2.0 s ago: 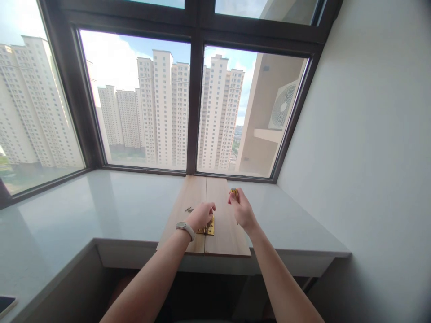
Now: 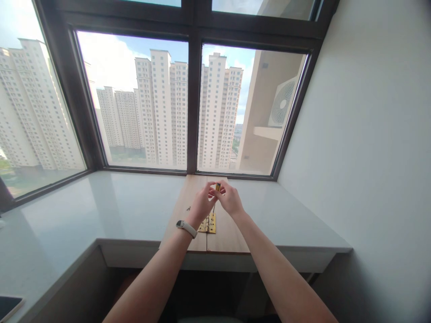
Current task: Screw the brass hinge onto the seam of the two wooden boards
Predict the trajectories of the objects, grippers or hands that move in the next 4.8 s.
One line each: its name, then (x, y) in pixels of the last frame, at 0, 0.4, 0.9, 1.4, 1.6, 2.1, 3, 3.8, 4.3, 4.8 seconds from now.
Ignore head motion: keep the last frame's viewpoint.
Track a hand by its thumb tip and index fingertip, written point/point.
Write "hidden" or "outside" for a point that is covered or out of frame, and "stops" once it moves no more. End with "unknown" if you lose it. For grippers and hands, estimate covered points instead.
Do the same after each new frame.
right hand: (213, 189)/(213, 186) (213, 216)/(216, 208) (209, 231)/(216, 214) (198, 252)/(207, 232) (198, 253)/(208, 232) (222, 210)/(222, 213) (214, 214)/(213, 215) stops

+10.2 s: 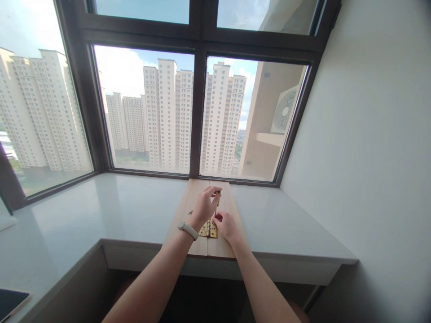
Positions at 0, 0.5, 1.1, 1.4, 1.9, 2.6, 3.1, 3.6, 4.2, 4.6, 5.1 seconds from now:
left hand: (220, 194)/(223, 191) (221, 195)/(224, 192) (222, 196)/(225, 192) (222, 195)/(224, 193) (221, 195)/(224, 192) (220, 196)/(220, 187) (220, 202)/(216, 191) (213, 227)/(207, 203) (210, 228)/(204, 209) (197, 214)/(194, 209) (208, 235)/(203, 210)
right hand: (215, 219)/(215, 221) (215, 219)/(215, 221) (215, 219)/(215, 221) (214, 219)/(214, 221) (215, 219)/(214, 221) (222, 208)/(220, 203) (219, 194)/(212, 195) (219, 194)/(214, 196) stops

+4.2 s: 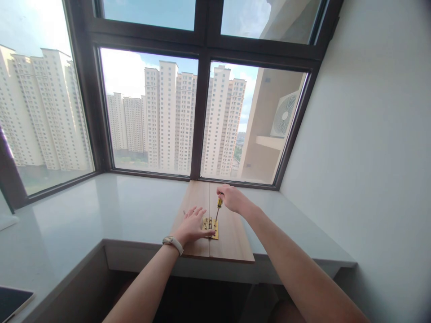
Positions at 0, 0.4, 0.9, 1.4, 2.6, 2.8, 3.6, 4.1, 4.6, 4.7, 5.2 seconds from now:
left hand: (212, 230)/(206, 210) (199, 216)/(196, 210) (210, 236)/(205, 212) (211, 242)/(207, 214) stops

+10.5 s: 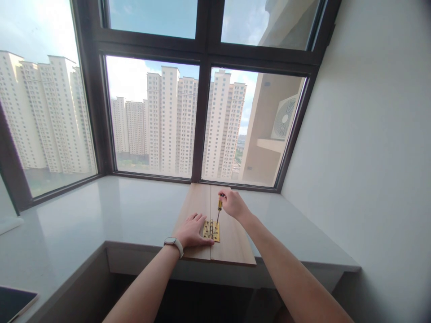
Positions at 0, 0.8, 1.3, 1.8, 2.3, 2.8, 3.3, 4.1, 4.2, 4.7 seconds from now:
yellow and black screwdriver: (220, 208) (219, 209) (219, 208) (220, 208) (218, 208) (219, 208) (219, 209) (233, 215) (233, 218) (234, 223)
right hand: (221, 198)/(217, 196) (222, 198)/(217, 197) (222, 198)/(215, 196) (223, 198)/(217, 195) (220, 199)/(215, 198) (221, 199)/(216, 196) (222, 199)/(218, 196) (236, 203)/(233, 200) (236, 207)/(234, 203) (237, 212)/(234, 208)

